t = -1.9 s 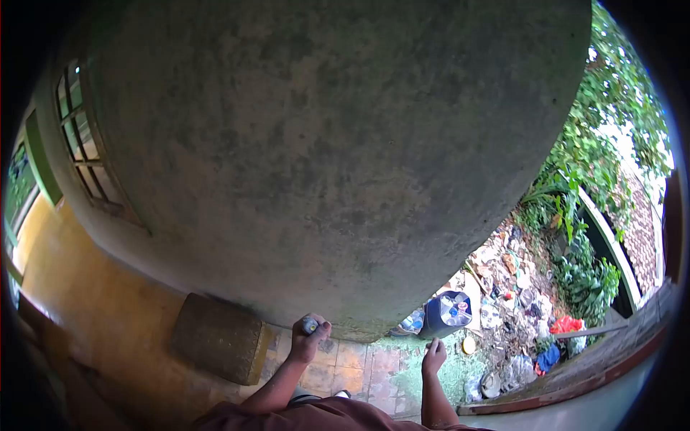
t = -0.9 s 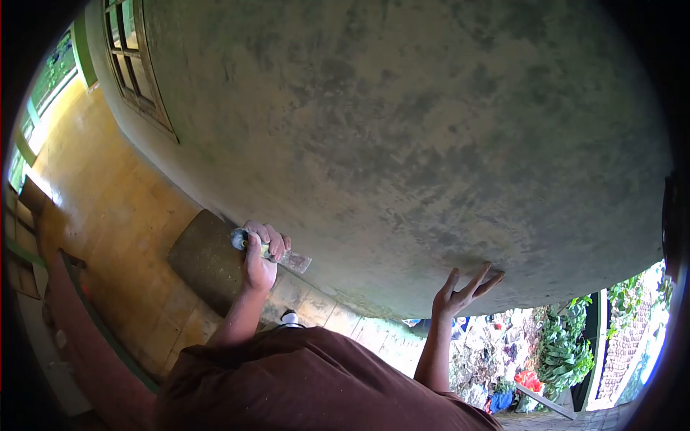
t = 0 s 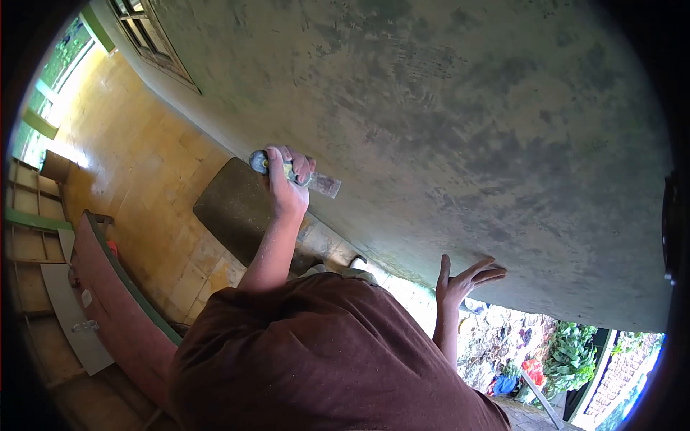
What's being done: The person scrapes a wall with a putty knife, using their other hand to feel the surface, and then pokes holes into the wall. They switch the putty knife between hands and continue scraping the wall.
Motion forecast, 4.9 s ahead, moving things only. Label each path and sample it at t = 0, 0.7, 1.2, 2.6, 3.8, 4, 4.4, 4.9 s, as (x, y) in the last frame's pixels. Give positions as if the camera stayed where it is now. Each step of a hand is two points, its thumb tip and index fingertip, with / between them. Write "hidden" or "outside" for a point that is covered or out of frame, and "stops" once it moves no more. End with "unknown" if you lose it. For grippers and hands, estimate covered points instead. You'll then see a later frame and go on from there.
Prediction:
putty knife with worn blue-green handle: (295, 175) (308, 159) (336, 143) (545, 121) (504, 97) (516, 91) (485, 95) (512, 106)
left hand: (266, 148)/(284, 158) (282, 131)/(297, 145) (259, 118)/(312, 125) (531, 165)/(463, 164) (410, 96)/(383, 122) (463, 56)/(419, 90) (355, 58)/(352, 107) (454, 65)/(420, 103)
right hand: (445, 257)/(493, 258) (436, 255)/(492, 261) (436, 253)/(492, 260) (534, 247)/(569, 252) unknown

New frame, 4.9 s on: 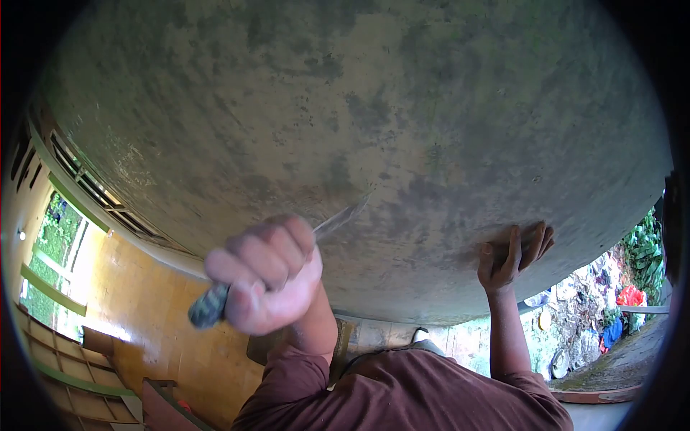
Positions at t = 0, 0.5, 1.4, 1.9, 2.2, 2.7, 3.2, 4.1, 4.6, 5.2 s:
putty knife with worn blue-green handle: (291, 251) (292, 243) (297, 247) (271, 295) (266, 288) (292, 249) (276, 247) (282, 235) (273, 254) (295, 228)
left hand: (229, 292)/(248, 291) (227, 295)/(245, 294) (250, 290)/(258, 294) (204, 365)/(225, 357) (202, 353)/(218, 345) (246, 283)/(259, 286) (218, 287)/(236, 285) (204, 283)/(233, 284) (203, 290)/(232, 291) (223, 264)/(248, 272)

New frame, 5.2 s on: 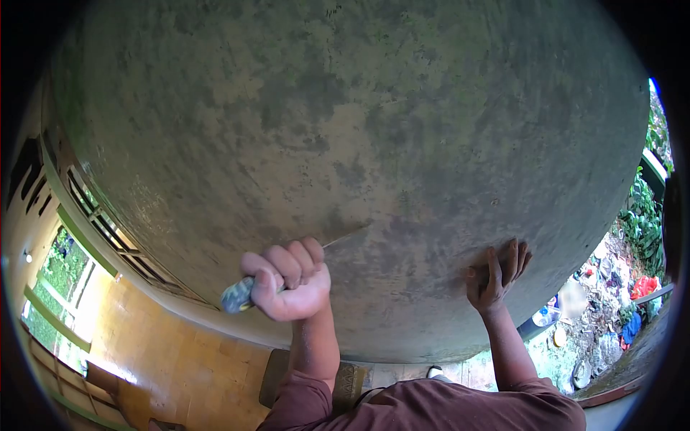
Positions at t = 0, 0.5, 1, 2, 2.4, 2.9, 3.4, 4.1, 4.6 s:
putty knife with worn blue-green handle: (302, 259) (294, 280) (293, 302) (408, 338) (428, 279) (401, 273) (400, 277) (399, 264) (419, 277)
left hand: (251, 283)/(268, 292) (253, 301)/(267, 305) (266, 329)/(273, 328) (377, 362)/(370, 321) (309, 320)/(304, 307) (283, 299)/(279, 291) (263, 280)/(252, 268) (274, 279)/(257, 265) (276, 278)/(257, 265)
right hand: (474, 268)/(492, 249) (475, 267)/(491, 249) (475, 267)/(492, 248) (395, 357)/(396, 338) (459, 305)/(453, 279) (432, 323)/(436, 305) (421, 308)/(429, 308) (410, 271)/(418, 288) (443, 310)/(437, 317)

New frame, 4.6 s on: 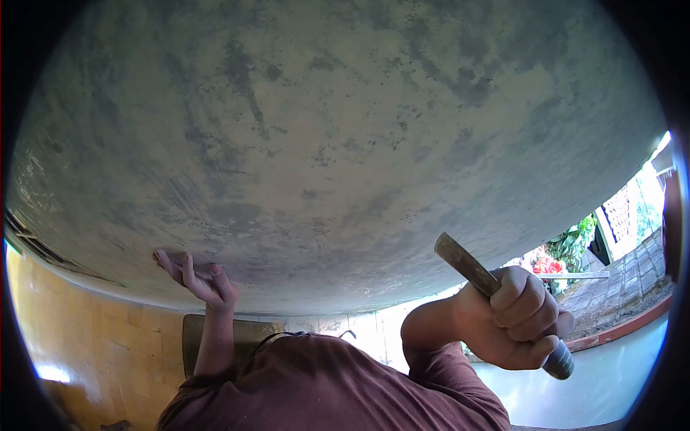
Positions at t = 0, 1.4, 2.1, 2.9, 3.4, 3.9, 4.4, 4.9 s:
putty knife with worn blue-green handle: (500, 297) (496, 302) (484, 283) (492, 307) (489, 287) (482, 275) (476, 277) (495, 304)
right hand: (553, 341)/(536, 344) (549, 353)/(533, 344) (528, 307)/(505, 313) (537, 344)/(514, 336) (544, 328)/(519, 318) (541, 303)/(508, 304) (528, 313)/(504, 300) (543, 340)/(518, 321)

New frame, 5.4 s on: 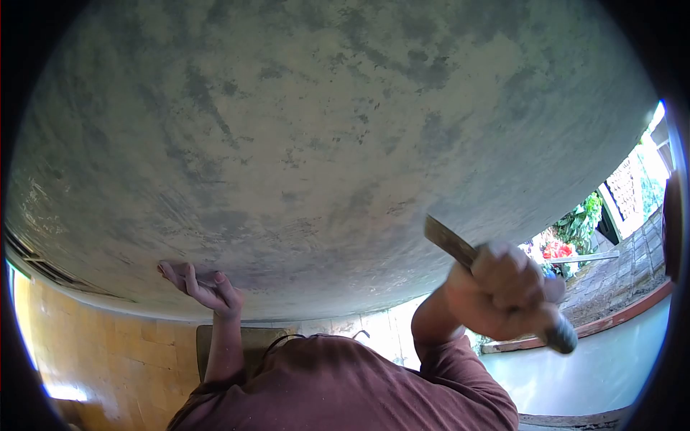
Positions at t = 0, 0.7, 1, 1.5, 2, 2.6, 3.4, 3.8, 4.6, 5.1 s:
putty knife with worn blue-green handle: (494, 276) (503, 288) (500, 286) (493, 279) (475, 259) (475, 269) (482, 265) (501, 281) (477, 301) (393, 330)
right hand: (555, 319)/(521, 310) (564, 328)/(531, 320) (553, 331)/(522, 308) (550, 326)/(521, 305) (534, 287)/(502, 276) (538, 321)/(498, 298) (541, 307)/(503, 289) (561, 325)/(522, 316) (502, 313)/(470, 301) (388, 338)/(398, 329)

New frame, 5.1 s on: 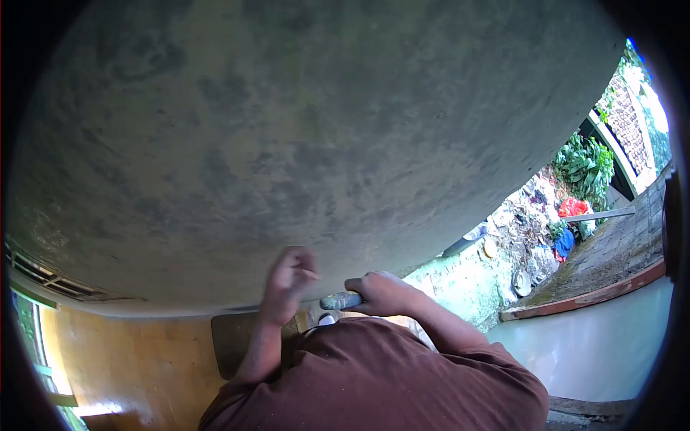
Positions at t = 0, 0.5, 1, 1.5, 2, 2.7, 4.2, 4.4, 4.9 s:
putty knife with worn blue-green handle: (354, 298) (392, 293) (364, 286) (408, 284) (405, 225) (411, 255) (435, 248) (430, 260) (410, 259)
left hand: (313, 276)/(312, 254) (396, 305)/(390, 282) (378, 287)/(360, 275) (408, 321)/(381, 300) (399, 276)/(389, 262) (435, 328)/(408, 306) (458, 300)/(431, 287) (453, 321)/(428, 301) (431, 353)/(405, 318)
right hand: (348, 308)/(361, 297) (395, 304)/(388, 283) (450, 258)/(449, 238) (453, 209)/(466, 192) (435, 213)/(451, 196) unknown

